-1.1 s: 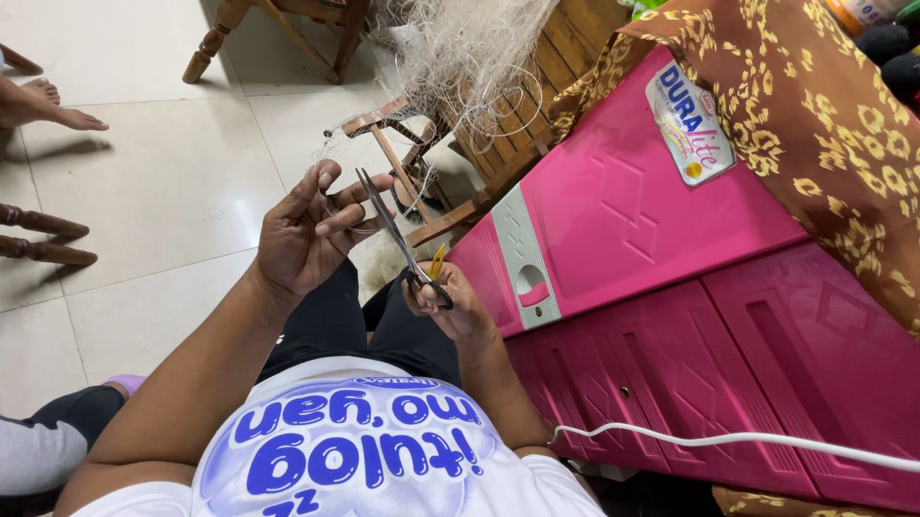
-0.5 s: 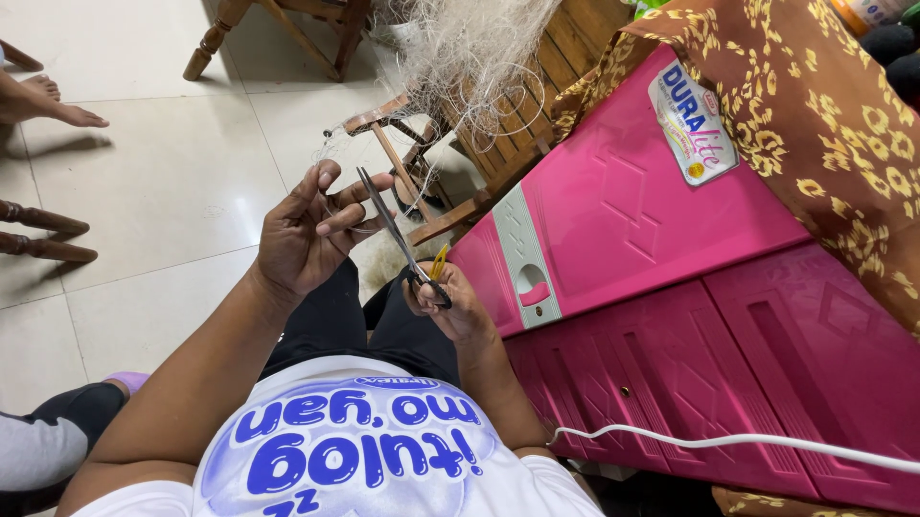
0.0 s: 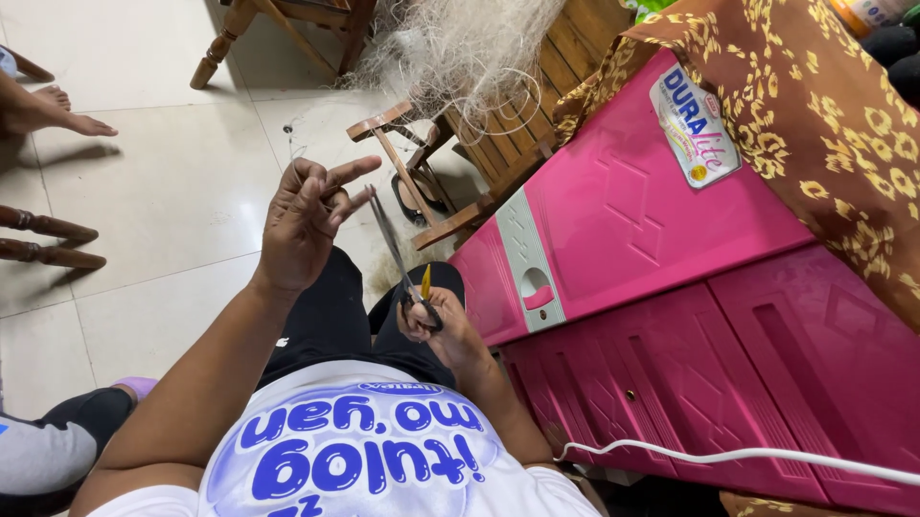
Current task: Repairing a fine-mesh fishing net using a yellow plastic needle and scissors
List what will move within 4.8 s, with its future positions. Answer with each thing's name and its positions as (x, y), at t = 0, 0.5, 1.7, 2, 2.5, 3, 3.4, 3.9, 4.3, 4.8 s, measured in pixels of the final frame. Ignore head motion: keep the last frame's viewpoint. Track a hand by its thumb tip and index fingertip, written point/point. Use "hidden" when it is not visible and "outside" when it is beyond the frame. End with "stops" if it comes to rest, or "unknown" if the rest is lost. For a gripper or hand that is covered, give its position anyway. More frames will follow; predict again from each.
black-handled metal scissors: (400, 264) (394, 266) (393, 266) (391, 267) (394, 267) (305, 354) (308, 363) (310, 365) (319, 360) (319, 360)
yellow plastic netting needle: (425, 283) (417, 289) (418, 289) (417, 289) (420, 289) (329, 339) (326, 349) (332, 350) (354, 293) (447, 204)
left hand: (311, 179)/(312, 190) (329, 194)/(328, 204) (329, 201)/(327, 213) (328, 202)/(328, 215) (302, 181)/(304, 191) (290, 159)/(293, 165) (312, 159)/(316, 170) (314, 164)/(329, 175) (314, 171)/(316, 177) (341, 176)/(316, 164)
right hand: (408, 307)/(413, 324) (406, 302)/(403, 327) (401, 302)/(403, 328) (400, 302)/(403, 329) (398, 304)/(408, 320) (343, 356)/(341, 331) (343, 356)/(328, 337) (342, 356)/(331, 343) (350, 305)/(346, 298) (422, 218)/(410, 212)

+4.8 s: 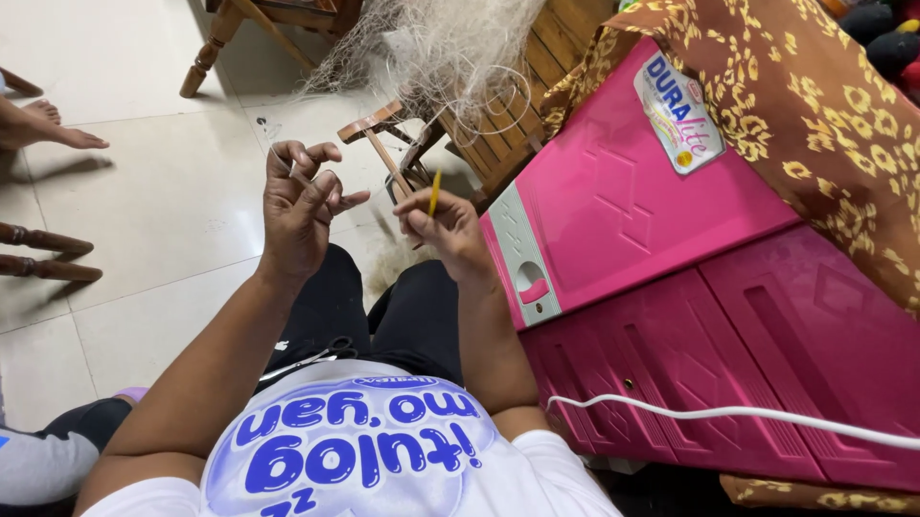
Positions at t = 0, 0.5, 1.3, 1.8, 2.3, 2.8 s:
yellow plastic netting needle: (434, 198) (402, 167) (411, 164) (408, 168) (500, 149) (519, 155)
left hand: (328, 174)/(302, 163) (344, 195)/(313, 175) (354, 190)/(320, 181) (365, 194)/(312, 187) (350, 190)/(302, 184) (345, 190)/(304, 182)
right hand: (410, 212)/(398, 208) (375, 188)/(370, 179) (374, 176)/(374, 168) (373, 170)/(372, 160) (465, 150)/(457, 147) (521, 144)/(499, 133)

